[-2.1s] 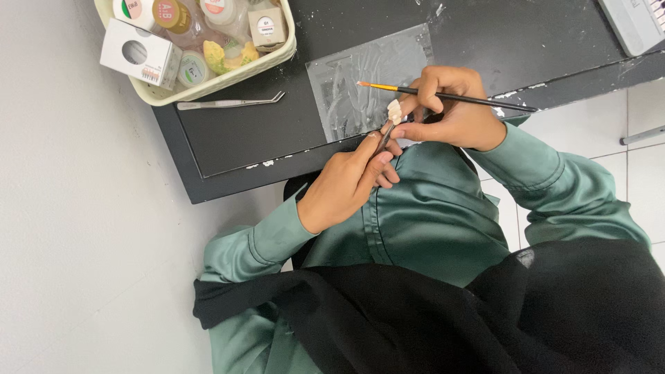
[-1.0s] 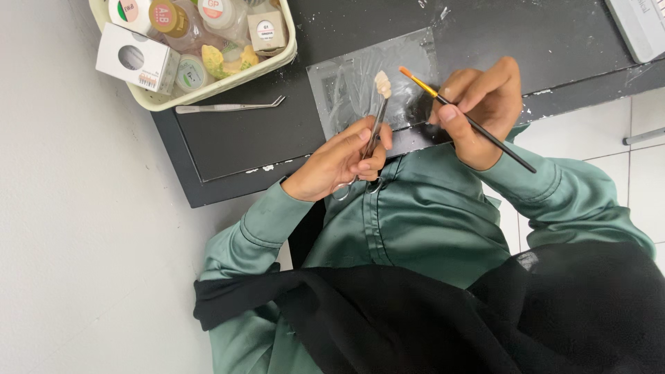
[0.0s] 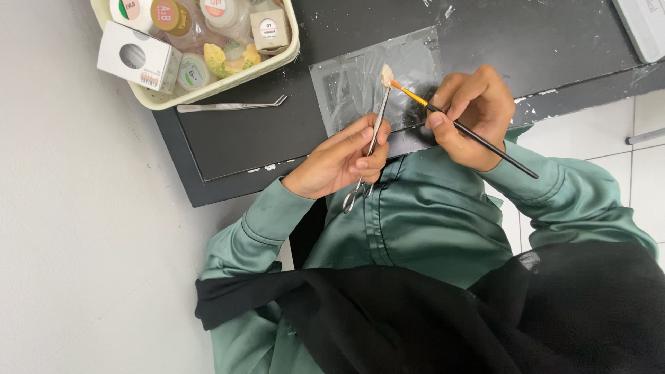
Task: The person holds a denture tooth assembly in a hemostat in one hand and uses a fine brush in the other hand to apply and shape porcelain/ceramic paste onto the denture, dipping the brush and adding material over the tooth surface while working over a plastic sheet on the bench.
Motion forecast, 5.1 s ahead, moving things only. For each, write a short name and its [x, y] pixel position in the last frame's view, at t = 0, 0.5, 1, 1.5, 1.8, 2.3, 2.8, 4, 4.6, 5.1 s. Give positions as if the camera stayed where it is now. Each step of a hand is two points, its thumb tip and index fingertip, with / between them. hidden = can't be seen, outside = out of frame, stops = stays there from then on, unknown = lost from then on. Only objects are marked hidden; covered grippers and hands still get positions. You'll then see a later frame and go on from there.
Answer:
right hand: [434, 113]/[458, 107] [436, 112]/[460, 105] [436, 110]/[459, 103] [434, 110]/[458, 104] [434, 111]/[456, 106] [432, 117]/[457, 110] [436, 112]/[460, 108] [430, 110]/[451, 106] [427, 108]/[446, 106] [421, 112]/[443, 109]

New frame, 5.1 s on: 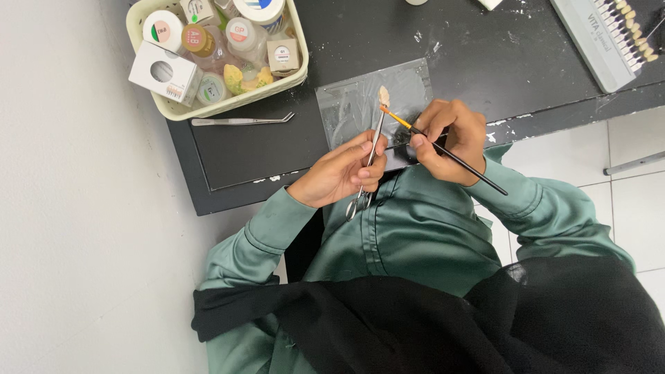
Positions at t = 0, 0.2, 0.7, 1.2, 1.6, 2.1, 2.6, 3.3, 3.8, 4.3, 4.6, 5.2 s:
fine brush with black handle: [445, 151] [444, 149] [441, 151] [437, 153] [440, 159] [444, 156] [443, 152] [441, 158] [439, 160] [434, 164] [437, 165] [433, 155]
left hand: [369, 142]/[379, 155] [371, 143]/[379, 155] [368, 143]/[379, 155] [370, 145]/[380, 155] [374, 152]/[383, 156] [376, 158]/[386, 154] [377, 158]/[388, 152] [375, 159]/[384, 152] [374, 151]/[375, 158] [373, 151]/[368, 161] [365, 152]/[362, 163] [364, 146]/[354, 164]
right hand: [414, 136]/[434, 133] [414, 134]/[434, 131] [413, 137]/[433, 134] [410, 138]/[431, 136] [411, 141]/[432, 143] [418, 137]/[439, 138] [417, 134]/[438, 133] [413, 141]/[434, 143] [411, 143]/[432, 144] [407, 148]/[426, 149] [410, 149]/[433, 149] [407, 141]/[427, 141]

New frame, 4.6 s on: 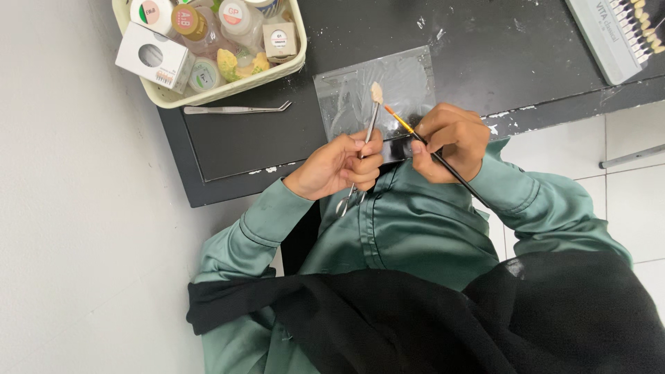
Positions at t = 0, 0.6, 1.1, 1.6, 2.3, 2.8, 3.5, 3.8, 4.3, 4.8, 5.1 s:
fine brush with black handle: [436, 157] [433, 147] [434, 149] [435, 147] [463, 116] [450, 132] [450, 128] [450, 128] [446, 132] [450, 133] [454, 134]
steel hemostat: [363, 153] [361, 150] [361, 150] [361, 150] [361, 147] [362, 145] [367, 141] [368, 138] [368, 140] stops
right hand: [410, 140]/[433, 140] [406, 132]/[427, 133] [407, 133]/[428, 134] [407, 134]/[428, 133] [441, 98]/[463, 94] [422, 114]/[443, 113] [428, 112]/[448, 109] [425, 111]/[446, 110] [421, 115]/[443, 114] [426, 113]/[447, 113] [429, 116]/[451, 117]

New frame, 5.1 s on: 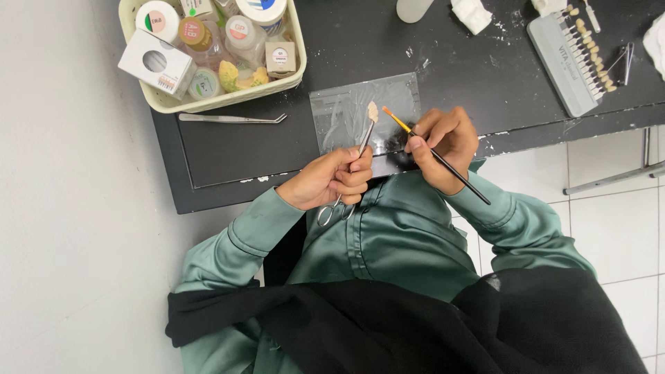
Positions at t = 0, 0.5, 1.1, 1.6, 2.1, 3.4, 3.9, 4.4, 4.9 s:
fine brush with black handle: [436, 155] [441, 125] [433, 139] [436, 150] [440, 141] [446, 144] [451, 140] [434, 144] [453, 136]
steel hemostat: [357, 161] [345, 156] [328, 144] stops
denture tooth assembly: [373, 111] [354, 103] [337, 88] stops
left hand: [359, 151]/[350, 169] [345, 144]/[335, 163] [328, 131]/[319, 152] stops
right hand: [414, 137]/[434, 138] [409, 124]/[424, 114] [408, 135]/[419, 130] [411, 148]/[424, 147] [414, 137]/[429, 140] [415, 141]/[431, 142] [417, 135]/[434, 140] [411, 140]/[428, 141] [418, 131]/[432, 130]

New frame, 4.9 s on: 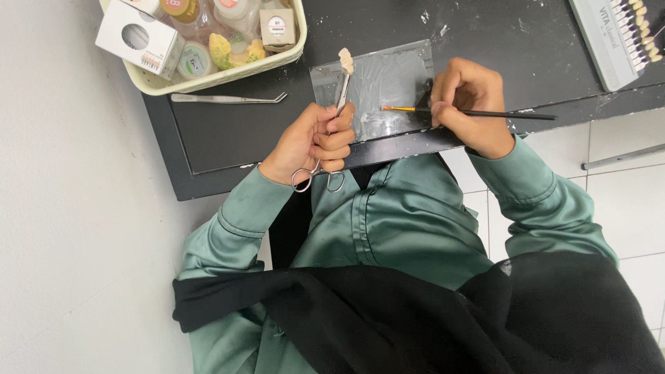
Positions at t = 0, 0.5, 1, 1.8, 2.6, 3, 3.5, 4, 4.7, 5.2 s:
fine brush with black handle: [469, 112] [447, 118] [451, 114] [456, 107] [453, 105] [441, 109] [442, 40] [441, 32] [429, 34] [422, 17]
right hand: [430, 106]/[446, 105] [423, 112]/[440, 111] [422, 109]/[438, 108] [426, 100]/[441, 98] [420, 96]/[436, 93] [413, 98]/[431, 97] [454, 20]/[446, 37] [430, 25]/[432, 43] [412, 31]/[420, 47] outside/[419, 20]

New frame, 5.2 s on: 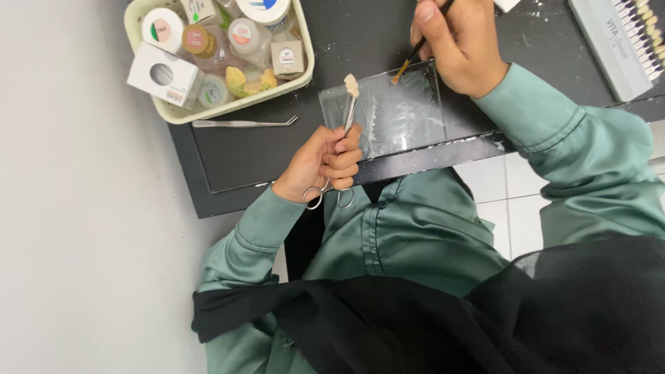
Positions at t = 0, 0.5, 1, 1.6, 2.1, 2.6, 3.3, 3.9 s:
fine brush with black handle: [428, 34] [426, 33] [414, 41] [417, 42] [415, 44] [407, 51] [401, 65] [396, 79]
right hand: [422, 8]/[425, 37] [415, 24]/[417, 48] [407, 29]/[411, 54] [410, 20]/[410, 54] [404, 28]/[407, 60] [392, 44]/[397, 67] [380, 71]/[391, 91] [374, 96]/[389, 111]

